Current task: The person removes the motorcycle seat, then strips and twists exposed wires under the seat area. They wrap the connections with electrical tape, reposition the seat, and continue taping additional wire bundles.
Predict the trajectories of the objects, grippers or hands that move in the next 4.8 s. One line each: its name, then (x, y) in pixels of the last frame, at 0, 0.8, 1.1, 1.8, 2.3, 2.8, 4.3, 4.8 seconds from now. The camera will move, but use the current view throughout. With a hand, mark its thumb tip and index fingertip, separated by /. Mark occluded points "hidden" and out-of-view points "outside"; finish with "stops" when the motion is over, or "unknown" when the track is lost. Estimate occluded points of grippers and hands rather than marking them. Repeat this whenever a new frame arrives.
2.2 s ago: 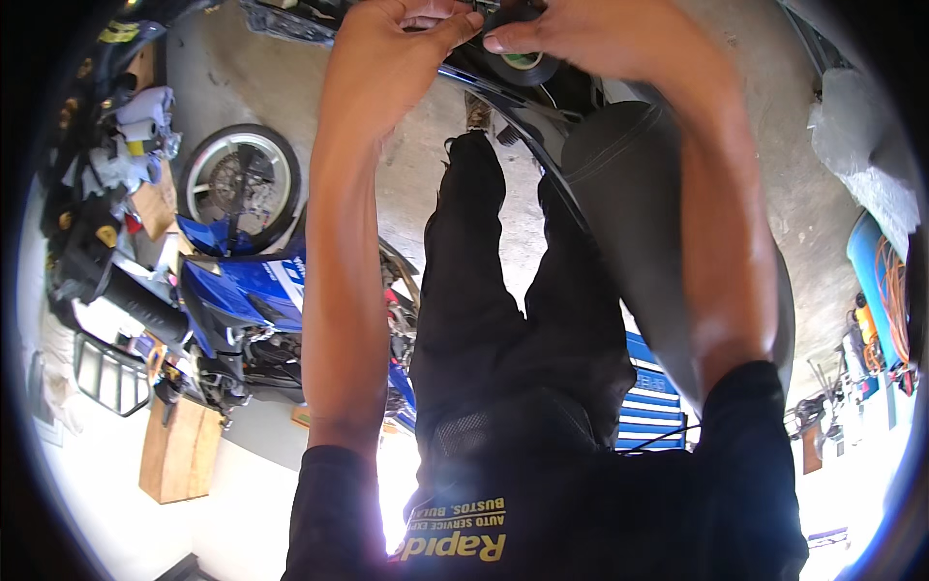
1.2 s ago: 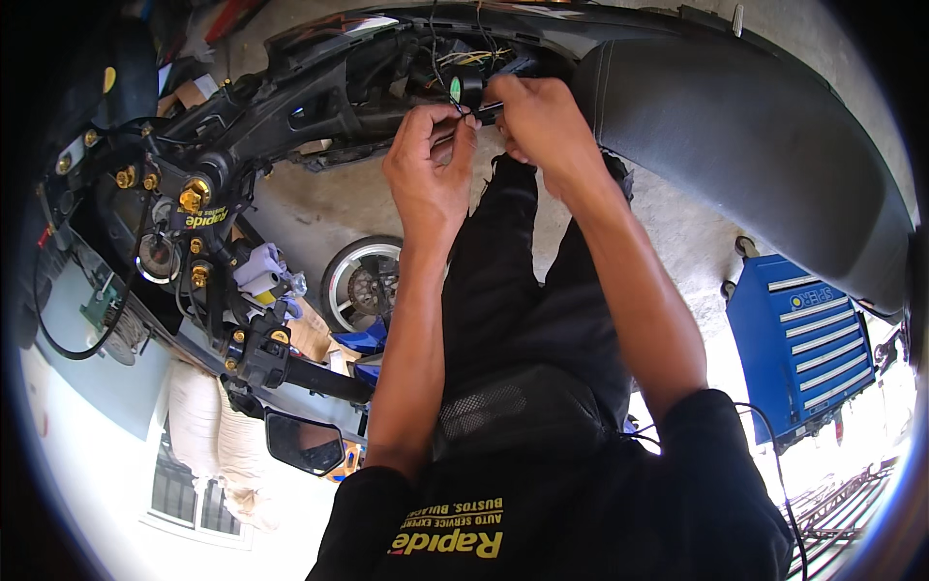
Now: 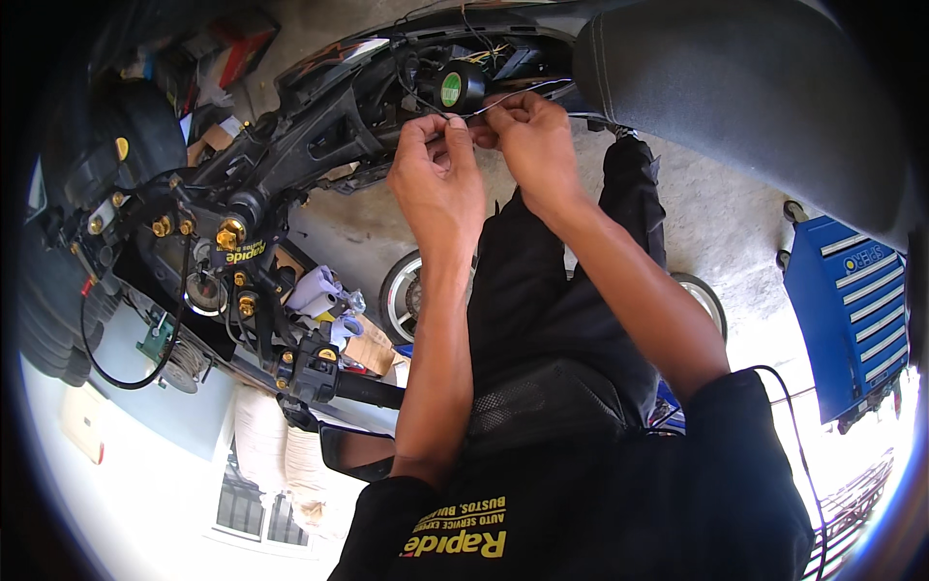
black electrical tape roll with green core: (459, 87) (455, 85) (451, 84) (474, 124) (463, 81) (493, 143) hidden hidden
long thin white wire: (508, 93) (516, 85) (487, 117) (515, 89) (488, 120) (524, 86) hidden hidden
left hand: (462, 117)/(454, 124) (463, 103)/(453, 112) (456, 117)/(451, 125) (464, 106)/(454, 114) (461, 120)/(458, 123) (461, 106)/(454, 110) (461, 75)/(455, 65) (433, 54)/(436, 53)
right hand: (485, 103)/(484, 104) (479, 125)/(482, 116) (498, 88)/(510, 91) (460, 157)/(467, 125) (497, 78)/(509, 95) (485, 101)/(485, 130) unknown

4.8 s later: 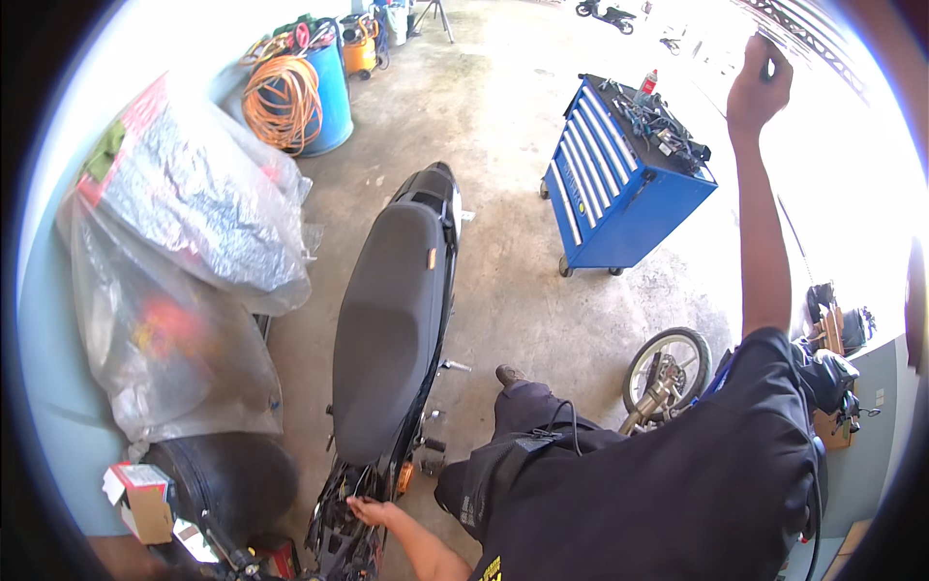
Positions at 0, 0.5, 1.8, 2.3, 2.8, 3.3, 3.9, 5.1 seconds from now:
black motorcycle seat: (386, 327) (386, 327) (376, 341) (243, 510) (293, 575) (249, 473) (258, 509) (268, 543)
long thin white wire: hidden hidden hidden hidden hidden (421, 343) (425, 315) (430, 264)
left hand: (343, 499)/(347, 498) (379, 509)/(374, 504) (422, 456)/(378, 460) (261, 498)/(195, 564) (269, 579)/outside (266, 496)/(194, 570) outside outside
right hand: (744, 43)/(750, 41) (627, 129)/(630, 122) (402, 195)/(412, 197) (256, 315)/(257, 327) (429, 355)/(425, 348) (424, 321)/(420, 319) (427, 280)/(427, 278) (449, 154)/(450, 156)

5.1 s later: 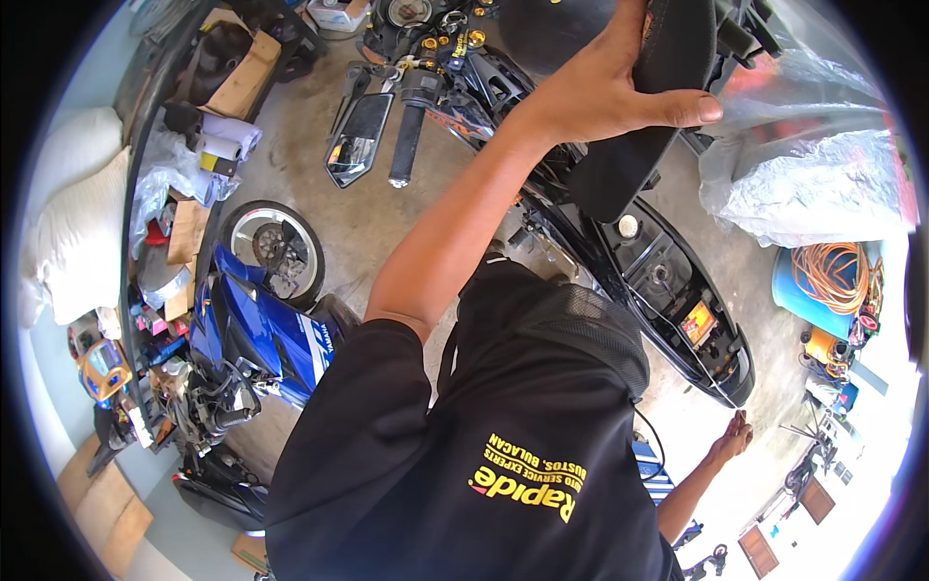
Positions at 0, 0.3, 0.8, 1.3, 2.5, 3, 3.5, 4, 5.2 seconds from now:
black motorcycle seat: (668, 87) (637, 72) (623, 57) (606, 43) (840, 278) (816, 298) (811, 265) (572, 63) (696, 220)
long thin white wire: (688, 349) (692, 346) (683, 368) (674, 391) hidden hidden (622, 371) (617, 364) hidden
left hand: (722, 150)/outside (689, 75)/outside (567, 27)/outside (566, 30)/outside (730, 351)/(802, 311) (719, 381)/(795, 370) (728, 332)/(788, 305) (607, 81)/outside (663, 242)/(667, 223)
right hand: (752, 424)/(748, 421) (762, 445)/(754, 436) (765, 475)/(761, 478) (735, 493)/(732, 493) (715, 465)/(710, 463) (696, 467)/(691, 464) (663, 435)/(661, 432) (659, 420)/(651, 419) outside

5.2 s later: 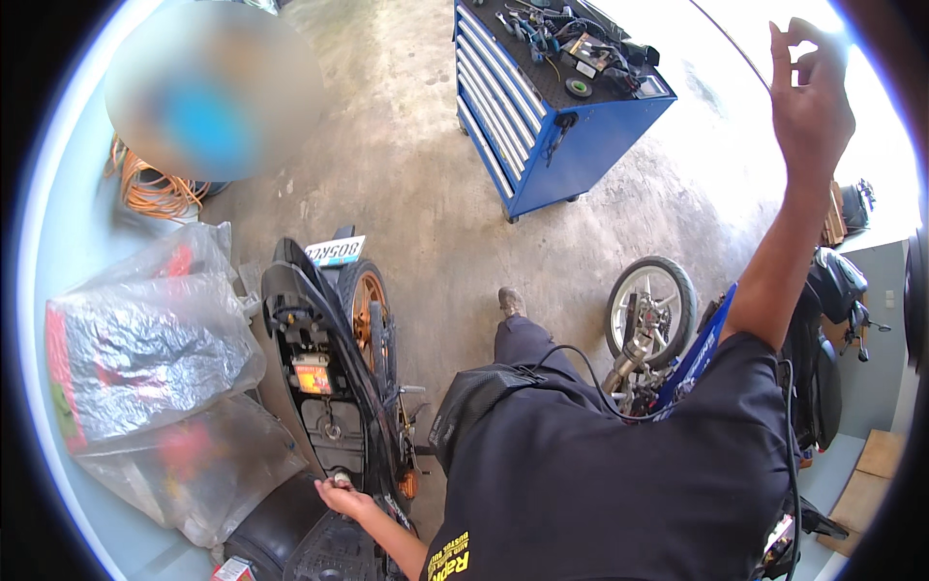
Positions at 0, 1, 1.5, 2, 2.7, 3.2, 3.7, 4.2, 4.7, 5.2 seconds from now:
black electrical tape roll with green core: (578, 89) outside hidden hidden hidden (183, 485) (216, 567) (240, 548) (271, 523) (309, 490)
black motorcycle seat: (334, 552) (334, 552) (334, 552) (334, 552) (334, 552) (334, 552) (375, 574) outside outside (354, 381)
left hand: (325, 480)/(315, 476) (297, 212)/(297, 211) unknown
right hand: (772, 39)/(792, 23) outside outside (119, 53)/(119, 73) (133, 324)/(140, 322) (178, 493)/(185, 493) (221, 573)/(227, 578) outside outside (303, 483)/(321, 488)

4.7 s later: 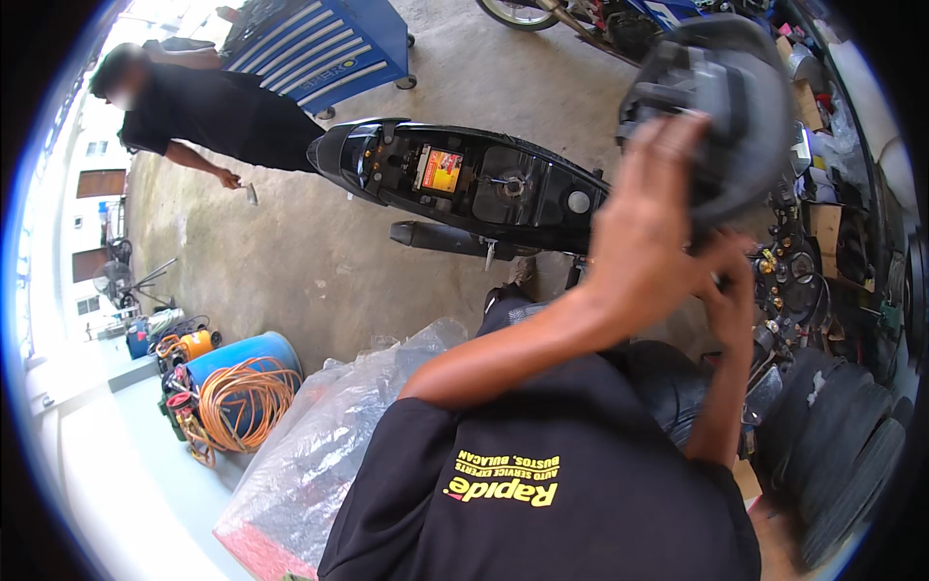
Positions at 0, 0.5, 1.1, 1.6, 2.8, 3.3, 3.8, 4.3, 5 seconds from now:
black electrical tape roll with green core: (595, 265) (555, 189) (540, 188) (529, 187) stops
black motorcycle seat: (707, 123) (482, 182) (480, 203) (483, 220) stops
long thin white wire: hidden hidden hidden hidden (658, 286) (648, 271) (657, 244) (641, 247) (640, 253)
left hand: (726, 250)/(694, 121) (379, 160)/(374, 163) (373, 178)/(361, 192) (462, 217)/(457, 206) (649, 288)/(654, 280) (641, 270)/(638, 274) (652, 239)/(649, 235) (644, 249)/(638, 244) (639, 254)/(637, 255)
right hand: (698, 267)/(702, 238) (540, 183)/(554, 170) (499, 193)/(516, 171) (672, 268)/(680, 262) (660, 286)/(666, 284) (666, 273)/(660, 259) (656, 240)/(659, 232) (647, 249)/(654, 241) (644, 253)/(647, 242)

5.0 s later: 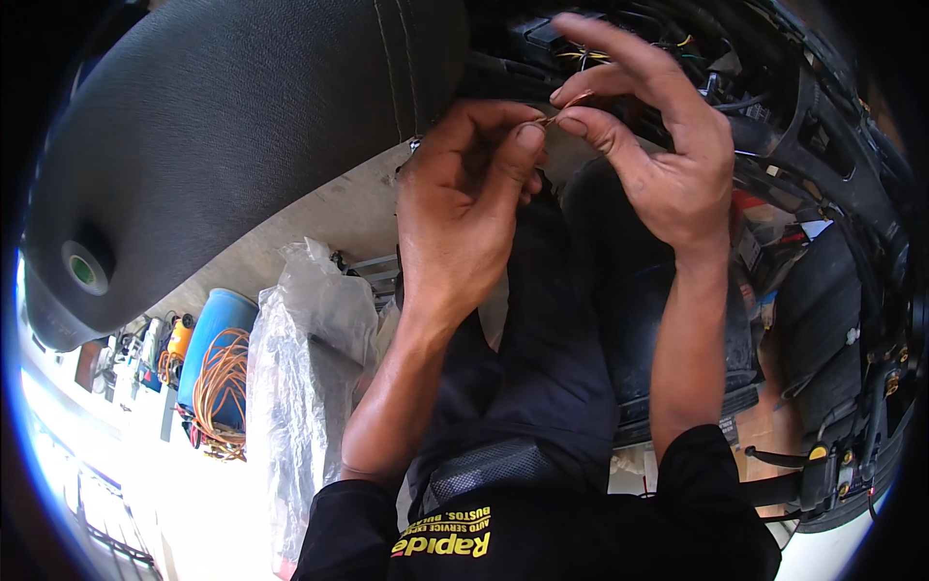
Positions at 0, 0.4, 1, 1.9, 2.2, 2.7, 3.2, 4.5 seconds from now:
long thin white wire: (543, 122) (537, 124) (536, 125) (539, 135) (544, 141) (531, 131) (534, 132) (549, 144)
black harness wire with stripped end: (575, 96) (556, 115) (557, 121) (566, 126) (569, 123) (560, 121) hidden (585, 111)
left hand: (541, 130)/(537, 122) (534, 142)/(523, 112) (536, 132)/(517, 130) (532, 151)/(520, 146) (539, 152)/(526, 150) (527, 142)/(515, 139) (528, 148)/(521, 134) (546, 156)/(533, 155)
right hand: (562, 119)/(569, 77) (561, 121)/(561, 100) (561, 127)/(555, 99) (591, 126)/(578, 103) (555, 160)/(556, 151) (598, 118)/(584, 99) (560, 139)/(552, 113) (608, 151)/(606, 130)

